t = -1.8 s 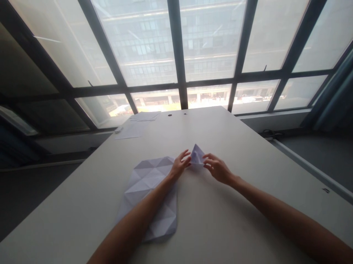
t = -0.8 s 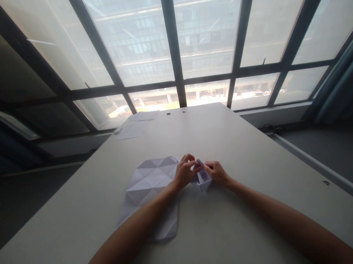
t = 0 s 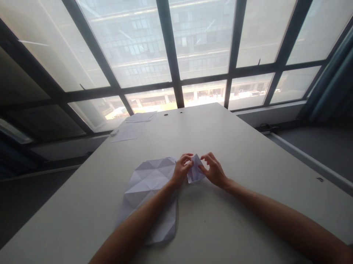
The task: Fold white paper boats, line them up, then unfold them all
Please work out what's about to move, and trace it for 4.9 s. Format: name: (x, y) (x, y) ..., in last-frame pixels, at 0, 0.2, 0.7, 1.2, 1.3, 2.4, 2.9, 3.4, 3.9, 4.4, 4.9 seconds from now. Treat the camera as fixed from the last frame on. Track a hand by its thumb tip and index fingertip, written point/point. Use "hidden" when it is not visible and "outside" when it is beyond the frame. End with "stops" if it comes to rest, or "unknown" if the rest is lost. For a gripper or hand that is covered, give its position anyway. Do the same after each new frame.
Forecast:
white origami boat paper: (195, 170) (194, 170) (198, 170) (201, 167) (201, 168) (200, 175) (200, 173) (199, 160) (206, 162) stops
left hand: (194, 161)/(193, 162) (194, 161)/(193, 162) (197, 164)/(196, 156) (197, 165)/(195, 153) (194, 165)/(193, 153) (199, 166)/(197, 163) (195, 162)/(196, 164) (181, 152)/(184, 156) (196, 162)/(192, 165) (204, 172)/(205, 173) (201, 176)/(206, 177)
right hand: (201, 165)/(200, 160) (199, 166)/(198, 165) (202, 163)/(204, 169) (212, 154)/(212, 161) (212, 153)/(213, 160) (202, 161)/(200, 168) (203, 160)/(205, 168) (209, 153)/(207, 158) (215, 150)/(213, 156) (215, 151)/(212, 156) (217, 149)/(214, 153)

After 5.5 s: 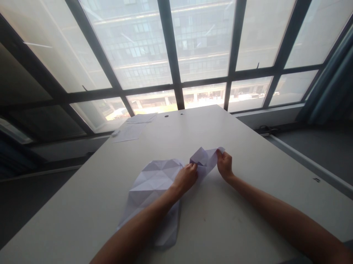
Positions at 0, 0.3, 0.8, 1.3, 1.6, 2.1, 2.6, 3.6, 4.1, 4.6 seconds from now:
white origami boat paper: (206, 161) (209, 155) (208, 155) (204, 169) (205, 168) (206, 162) (197, 158) (150, 202) (144, 209) (152, 202)
left hand: (195, 172)/(198, 172) (192, 162)/(194, 160) (189, 158)/(184, 151) (188, 156)/(190, 161) (187, 155)/(189, 161) (179, 150)/(182, 154) (165, 150)/(165, 148) (112, 234)/(121, 226) (138, 187)/(145, 182) (163, 190)/(169, 179)
right hand: (218, 150)/(217, 157) (221, 148)/(219, 154) (222, 146)/(220, 151) (214, 150)/(213, 154) (218, 147)/(215, 151) (222, 148)/(221, 147) (218, 146)/(218, 148) (155, 165)/(157, 162) (137, 209)/(144, 184) (149, 199)/(149, 187)

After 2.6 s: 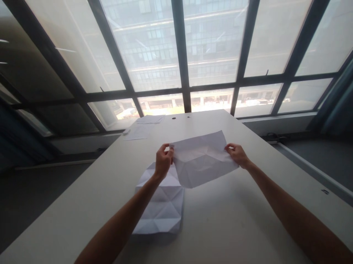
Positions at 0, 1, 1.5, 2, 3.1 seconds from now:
white origami boat paper: (203, 159) (156, 197) (151, 203) (159, 197) (158, 199)
left hand: (174, 149)/(174, 147) (125, 221)/(131, 215) (150, 180)/(155, 177) (171, 185)/(177, 176) (192, 173)/(192, 163)
right hand: (224, 148)/(223, 150) (163, 162)/(165, 161) (146, 201)/(153, 180) (157, 193)/(157, 182) (206, 172)/(205, 161)

